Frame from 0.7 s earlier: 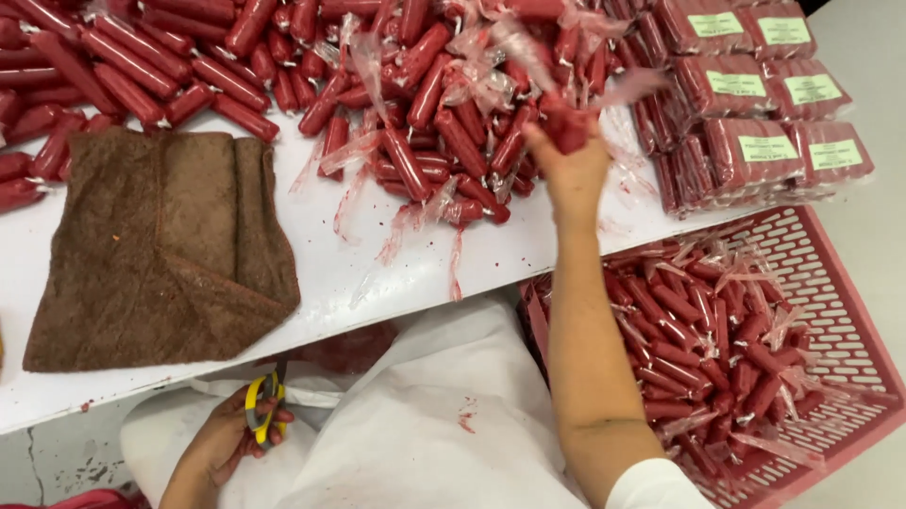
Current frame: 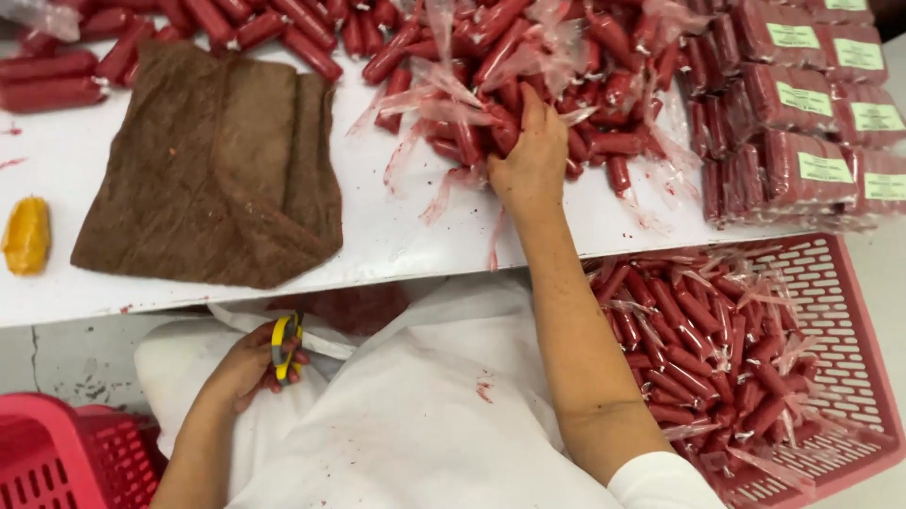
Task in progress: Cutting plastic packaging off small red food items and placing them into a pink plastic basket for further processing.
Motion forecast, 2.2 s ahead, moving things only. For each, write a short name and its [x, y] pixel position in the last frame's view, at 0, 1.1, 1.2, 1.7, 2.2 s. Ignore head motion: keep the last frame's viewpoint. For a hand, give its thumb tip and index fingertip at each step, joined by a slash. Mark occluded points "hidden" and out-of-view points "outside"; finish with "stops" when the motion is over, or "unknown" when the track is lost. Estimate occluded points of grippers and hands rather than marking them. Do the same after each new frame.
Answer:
yellow and gray scissors: [287, 344] [292, 387] [300, 377] [312, 374] [293, 396]
bunch of red plastic-wrapped sausages: [507, 124] [399, 306] stops
left hand: [296, 341]/[297, 333] [292, 408]/[309, 364] [303, 398]/[316, 356] [318, 390]/[322, 346] [299, 411]/[311, 371]
right hand: [498, 155]/[527, 86] [391, 310]/[382, 306] [390, 312]/[380, 310] [392, 320]/[392, 307] [391, 324]/[391, 306]

